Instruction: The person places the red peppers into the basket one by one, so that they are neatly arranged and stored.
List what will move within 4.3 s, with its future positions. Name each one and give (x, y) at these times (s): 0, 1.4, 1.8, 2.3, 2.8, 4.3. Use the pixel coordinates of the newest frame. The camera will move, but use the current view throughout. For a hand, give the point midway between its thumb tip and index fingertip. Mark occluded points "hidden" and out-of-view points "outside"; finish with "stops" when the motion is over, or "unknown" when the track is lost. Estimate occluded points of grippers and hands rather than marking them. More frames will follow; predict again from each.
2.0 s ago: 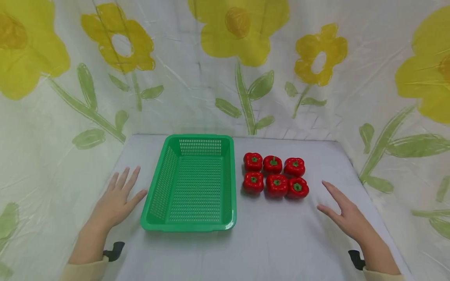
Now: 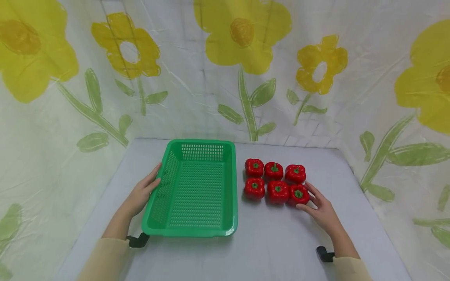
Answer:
red bell pepper: (299, 195) (304, 191) (304, 185) (298, 178) (291, 169) (248, 155)
right hand: (299, 192) (304, 188) (304, 181) (300, 175) (291, 164) (247, 151)

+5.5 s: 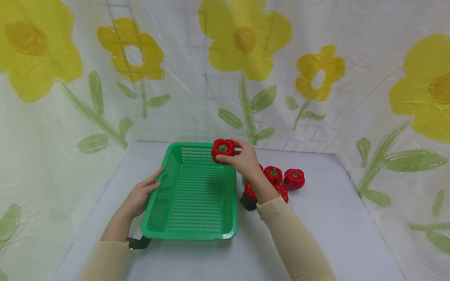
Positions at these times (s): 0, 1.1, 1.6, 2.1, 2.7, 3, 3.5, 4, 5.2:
red bell pepper: (223, 151) (200, 151) (193, 159) (189, 165) stops
right hand: (221, 147) (198, 145) (190, 155) (185, 162) (186, 163) (187, 163) (192, 154) (194, 155) (234, 172)

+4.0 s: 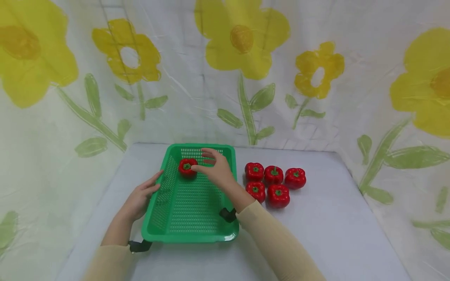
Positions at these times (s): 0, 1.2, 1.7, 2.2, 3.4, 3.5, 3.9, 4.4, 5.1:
red bell pepper: (278, 196) (278, 196) (278, 196) (278, 196) (278, 195) (279, 195) (281, 194) (280, 186) (271, 174)
right hand: (193, 156) (234, 173) (256, 179) (275, 186) (277, 194) (278, 194) (281, 191) (280, 184) (270, 173)

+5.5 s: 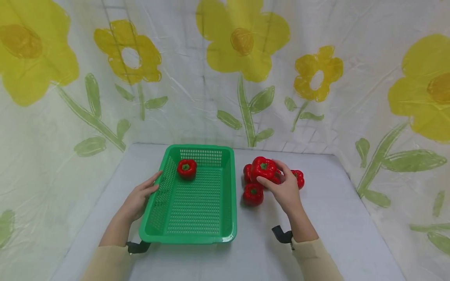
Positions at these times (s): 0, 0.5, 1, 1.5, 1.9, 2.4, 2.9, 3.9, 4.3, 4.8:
red bell pepper: (264, 169) (255, 163) (245, 157) (230, 154) (219, 151) (210, 154) (207, 161) (205, 165) stops
right hand: (263, 168) (255, 161) (244, 153) (228, 151) (217, 148) (208, 152) (205, 160) (205, 165) (208, 160) (212, 154)

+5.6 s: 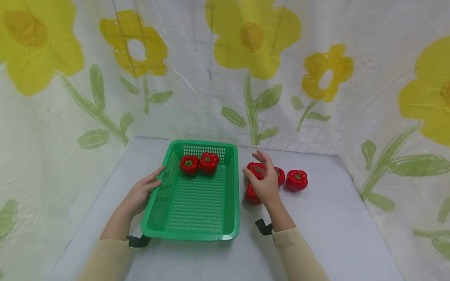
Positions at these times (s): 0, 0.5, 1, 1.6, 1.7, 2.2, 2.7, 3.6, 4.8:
red bell pepper: (252, 194) (252, 194) (252, 194) (259, 191) (258, 192) (261, 187) (261, 179) (240, 163) (197, 163)
right hand: (248, 159) (258, 175) (254, 189) (255, 192) (255, 192) (259, 186) (257, 178) (238, 160) (195, 162)

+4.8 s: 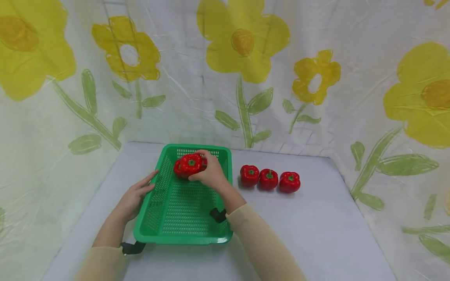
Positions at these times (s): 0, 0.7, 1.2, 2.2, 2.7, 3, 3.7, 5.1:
red bell pepper: (191, 165) (179, 181) stops
right hand: (189, 165) (177, 181) (177, 184) (184, 175) (193, 169) (215, 170) (237, 172) (292, 176)

